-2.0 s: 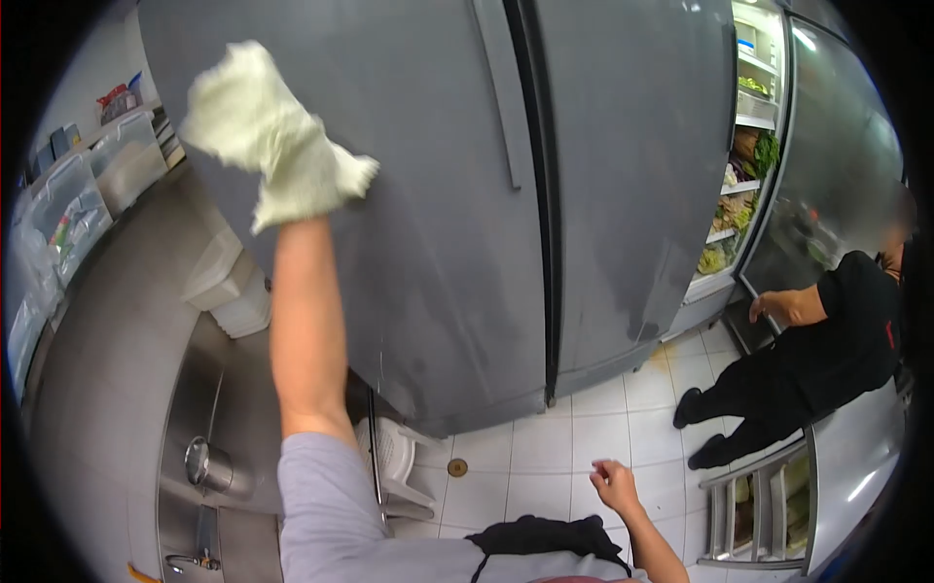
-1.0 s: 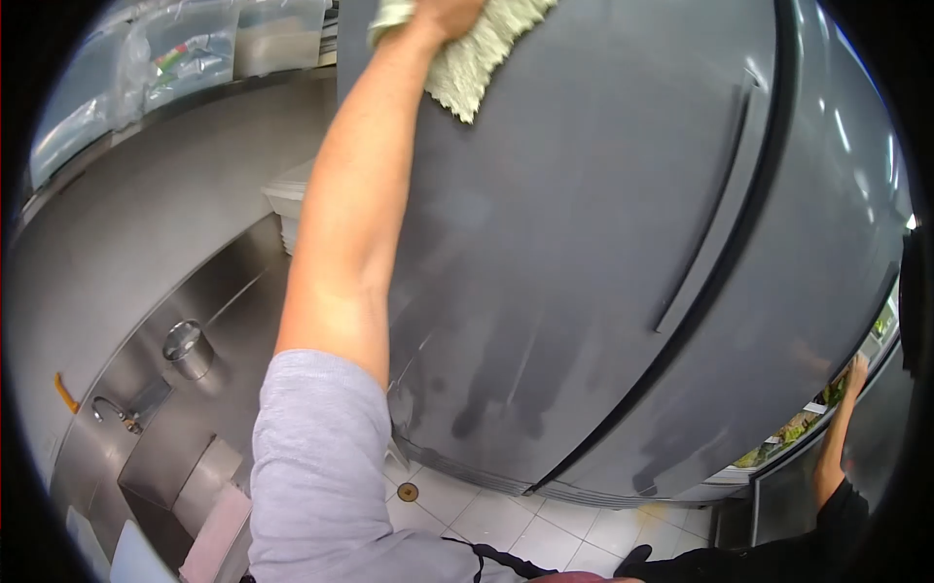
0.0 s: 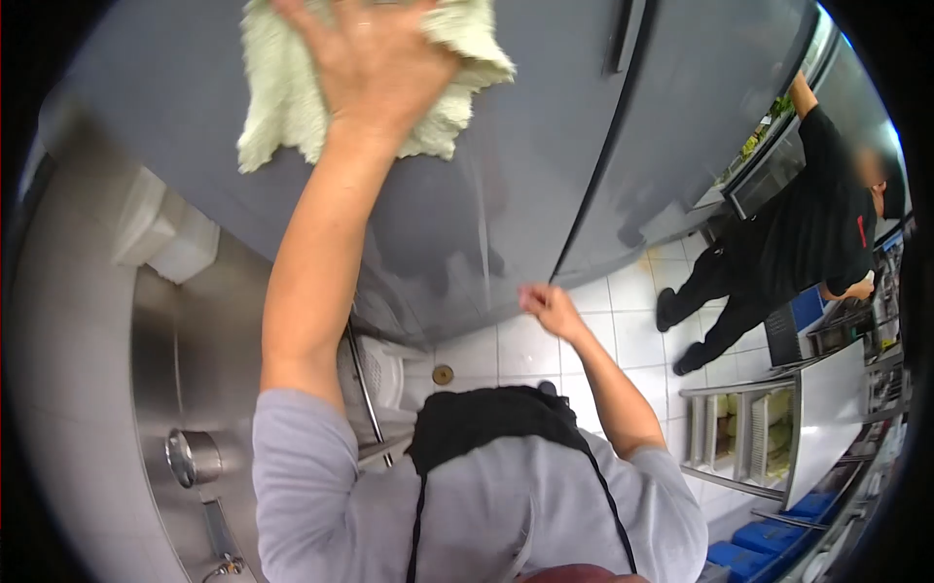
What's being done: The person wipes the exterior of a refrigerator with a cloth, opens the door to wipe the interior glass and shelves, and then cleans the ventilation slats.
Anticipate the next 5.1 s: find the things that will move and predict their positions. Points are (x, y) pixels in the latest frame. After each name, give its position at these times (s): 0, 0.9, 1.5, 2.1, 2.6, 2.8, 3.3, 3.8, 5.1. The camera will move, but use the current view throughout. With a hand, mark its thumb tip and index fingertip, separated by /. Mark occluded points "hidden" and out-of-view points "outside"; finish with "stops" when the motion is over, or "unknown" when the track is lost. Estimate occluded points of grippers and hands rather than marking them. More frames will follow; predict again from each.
pale green cloth: (365, 73) (537, 31) (542, 148) (551, 208) (518, 277) (515, 271) (480, 212) (489, 139) (284, 196)
left hand: (449, 27)/outside (440, 270)/(440, 222) (423, 371)/(430, 352) (399, 420)/(400, 408) (422, 385)/(422, 371) (433, 392)/(435, 375) (407, 376)/(412, 360) (411, 377)/(416, 360) (392, 365)/(393, 350)
right hand: (522, 303)/(522, 298) (465, 17)/(503, 2) (492, 141)/(551, 100) (556, 193)/(571, 189) (540, 263)/(520, 261) (543, 259)/(521, 258) (440, 219)/(500, 197) (426, 166)/(453, 157) (273, 218)/(255, 181)

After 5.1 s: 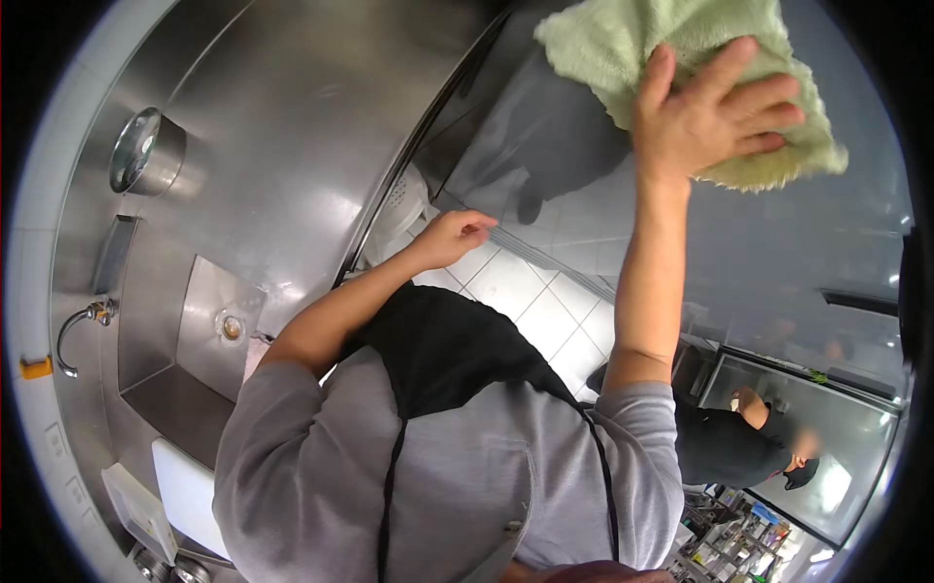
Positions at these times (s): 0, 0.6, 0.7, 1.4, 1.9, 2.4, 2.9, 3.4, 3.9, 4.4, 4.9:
pale green cloth: (693, 80) (578, 112) (563, 118) (481, 170) (468, 194) (535, 174) (552, 227) (533, 233) (597, 307) (708, 267) (721, 269)
left hand: (484, 235)/(494, 223) (556, 126)/(543, 97) (554, 104)/(533, 82) (480, 157)/(480, 144) (466, 176)/(470, 164) (535, 185)/(545, 165) (549, 213)/(549, 200) (528, 221)/(525, 211) (593, 299)/(617, 276) (563, 310)/(577, 291) (528, 264)/(546, 250)
right hand: (640, 58)/(699, 42) (585, 151)/(566, 118) (597, 179)/(583, 151) (603, 370)/(604, 363) (583, 358)/(582, 351) (599, 332)/(596, 324) (611, 394)/(610, 390) (585, 374)/(581, 369) (601, 279)/(585, 263) (707, 249)/(730, 267) (719, 255)/(729, 274)

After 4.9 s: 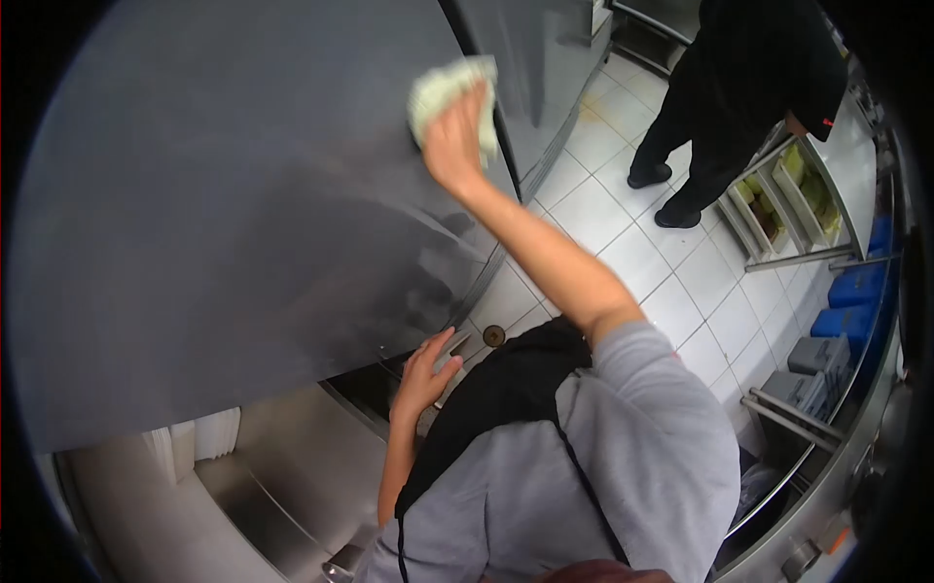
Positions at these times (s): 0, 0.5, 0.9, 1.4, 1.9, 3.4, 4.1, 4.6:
pale green cloth: (454, 105) (474, 218) (492, 202) (505, 212) (498, 228) (327, 67) (406, 213) (129, 138)
left hand: (460, 360)/(451, 330) (438, 358)/(433, 330) (437, 365)/(432, 340) (448, 372)/(444, 349) (447, 377)/(439, 355) (453, 332)/(444, 307) (478, 303)/(464, 281) (512, 316)/(495, 299)
right hand: (431, 118)/(461, 86) (474, 191)/(484, 190) (498, 185)/(499, 183) (512, 204)/(501, 200) (497, 232)/(472, 237) (274, 117)/(296, 41) (394, 234)/(392, 214) (150, 238)/(104, 215)

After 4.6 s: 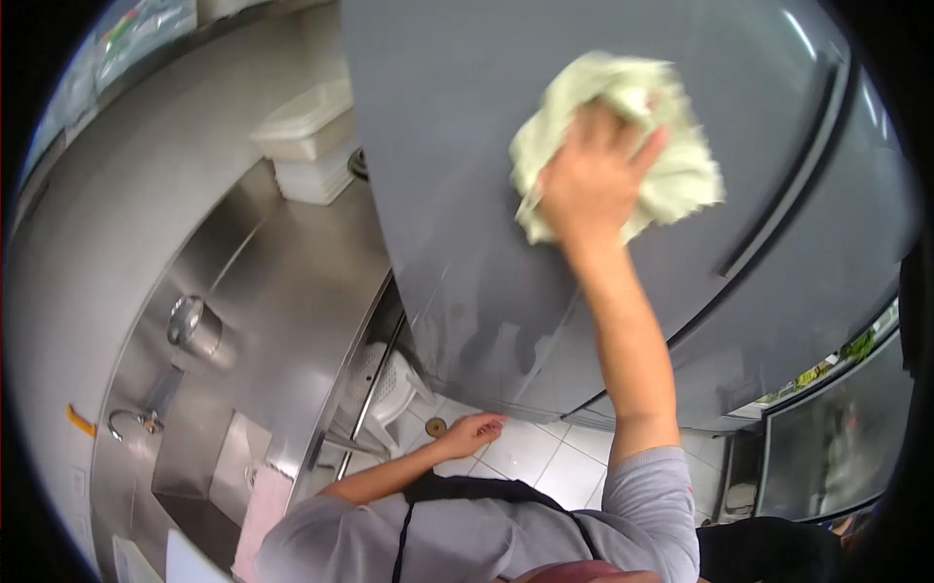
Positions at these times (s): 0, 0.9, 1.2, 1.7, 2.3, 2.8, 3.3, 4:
pale green cloth: (616, 146) (464, 316) (613, 206) (577, 287) (645, 330) (596, 395) (748, 281) (829, 233)
left hand: (497, 435)/(505, 418) (402, 410)/(410, 396) (409, 409)/(416, 396) (435, 407)/(446, 394) (423, 418)/(433, 409) (455, 409)/(461, 411) (571, 415)/(572, 413) (604, 423)/(607, 419)
right hand: (548, 167)/(563, 126) (470, 316)/(453, 295) (574, 213)/(620, 190) (614, 261)/(654, 244) (662, 318)/(694, 324) (625, 384)/(625, 387) (731, 299)/(751, 284) (830, 204)/(852, 187)

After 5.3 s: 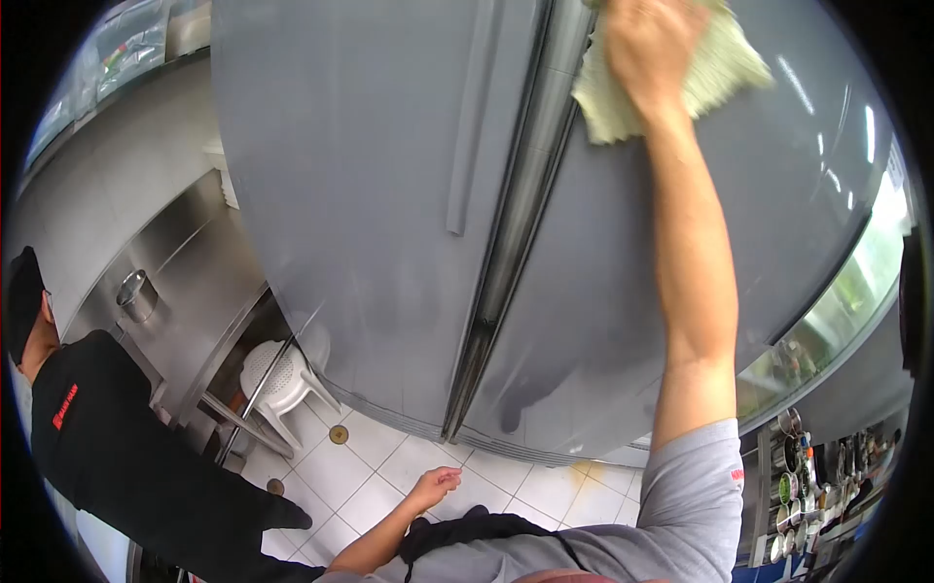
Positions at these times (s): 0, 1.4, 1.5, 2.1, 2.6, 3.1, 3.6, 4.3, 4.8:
pale green cloth: (668, 70) (688, 286) (754, 242) (737, 331) (642, 416) (693, 389) (696, 386) (663, 387) (698, 363)
left hand: (459, 480)/(461, 472) (483, 478)/(486, 469) (475, 482)/(478, 473) (489, 495)/(494, 488) (479, 500)/(480, 493) (496, 493)/(495, 484) (514, 494)/(515, 484) (546, 497)/(544, 488) (616, 452)/(616, 439)
right hand: outside (670, 285)/(664, 263) (751, 231)/(759, 202) (722, 317)/(755, 304) (654, 404)/(667, 414) (695, 385)/(716, 391) (728, 359)/(755, 363) (633, 394)/(642, 376) (663, 357)/(696, 334)

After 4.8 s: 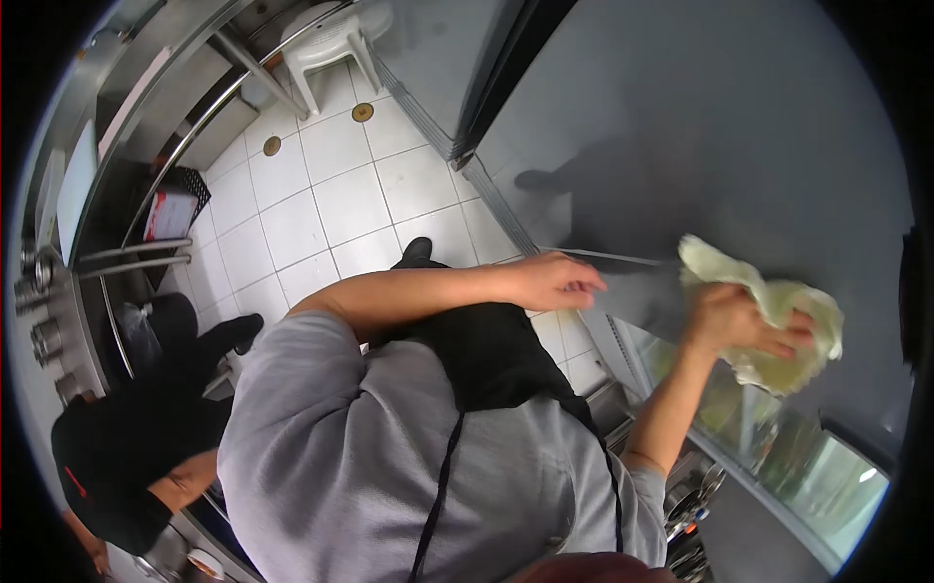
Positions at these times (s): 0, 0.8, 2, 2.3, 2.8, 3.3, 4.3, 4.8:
pale green cloth: (763, 318) (644, 278) (492, 177) (560, 273) (650, 260) (723, 357) (607, 277) (783, 414)
left hand: (586, 302)/(601, 289) (667, 273)/(662, 244) (486, 170)/(495, 163) (543, 227)/(553, 222) (661, 239)/(641, 209) (748, 360)/(747, 334) (616, 269)/(596, 245) (801, 395)/(820, 418)
right hand: (736, 258)/(795, 283) (661, 379)/(657, 375) (599, 370)/(596, 368) (593, 371)/(591, 368) (614, 381)/(612, 374) (613, 377)/(610, 370) (614, 380)/(612, 375) (618, 371)/(617, 364)

